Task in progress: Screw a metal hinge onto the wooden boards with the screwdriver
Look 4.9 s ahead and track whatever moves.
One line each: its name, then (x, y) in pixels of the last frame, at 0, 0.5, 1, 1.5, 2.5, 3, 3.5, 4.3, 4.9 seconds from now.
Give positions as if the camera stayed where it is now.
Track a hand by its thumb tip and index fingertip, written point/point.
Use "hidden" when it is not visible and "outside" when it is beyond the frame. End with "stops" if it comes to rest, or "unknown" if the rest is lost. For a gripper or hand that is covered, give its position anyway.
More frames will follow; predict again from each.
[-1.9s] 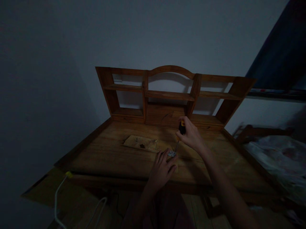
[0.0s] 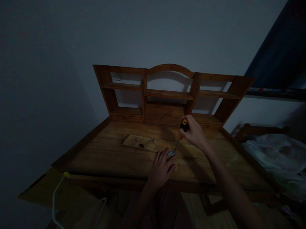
left hand: (174, 166)/(178, 155) (175, 166)/(178, 155) (175, 152)/(176, 148) (175, 153)/(177, 153) stops

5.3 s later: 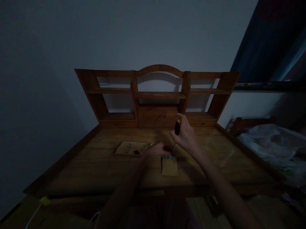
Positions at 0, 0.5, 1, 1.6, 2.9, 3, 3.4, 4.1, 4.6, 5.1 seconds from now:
black and yellow screwdriver: (176, 133) (176, 133) (177, 132) (177, 133) (176, 132) (177, 133) (176, 132) (177, 132) (177, 133) (203, 137)
right hand: (175, 130)/(175, 115) (175, 130)/(176, 116) (176, 128)/(177, 117) (175, 129)/(175, 117) (175, 128)/(175, 117) (175, 128)/(175, 116) (174, 129)/(175, 116) (175, 129)/(175, 117) (174, 131)/(181, 113) (203, 132)/(216, 129)

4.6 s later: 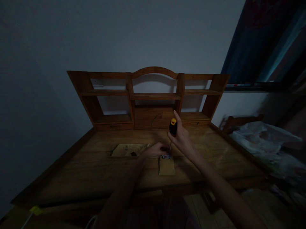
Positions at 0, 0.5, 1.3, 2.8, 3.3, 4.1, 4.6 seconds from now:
black and yellow screwdriver: (173, 132) (197, 135) (190, 148) (188, 148) stops
left hand: (170, 155)/(173, 153) (171, 154)/(173, 153) (170, 154)/(170, 155) (103, 147)/(101, 149) (173, 159)/(173, 155) (172, 156)/(171, 156) (173, 157)/(170, 157)
right hand: (170, 131)/(176, 113) (197, 131)/(209, 127) (191, 150)/(194, 148) (189, 152)/(190, 147) stops

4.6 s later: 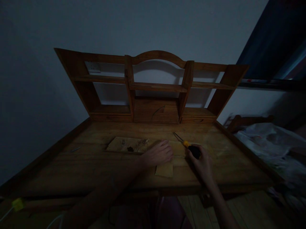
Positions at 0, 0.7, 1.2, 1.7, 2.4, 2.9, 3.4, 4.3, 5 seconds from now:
left hand: (173, 156)/(169, 155) (171, 157)/(170, 157) (155, 142)/(152, 141) unknown

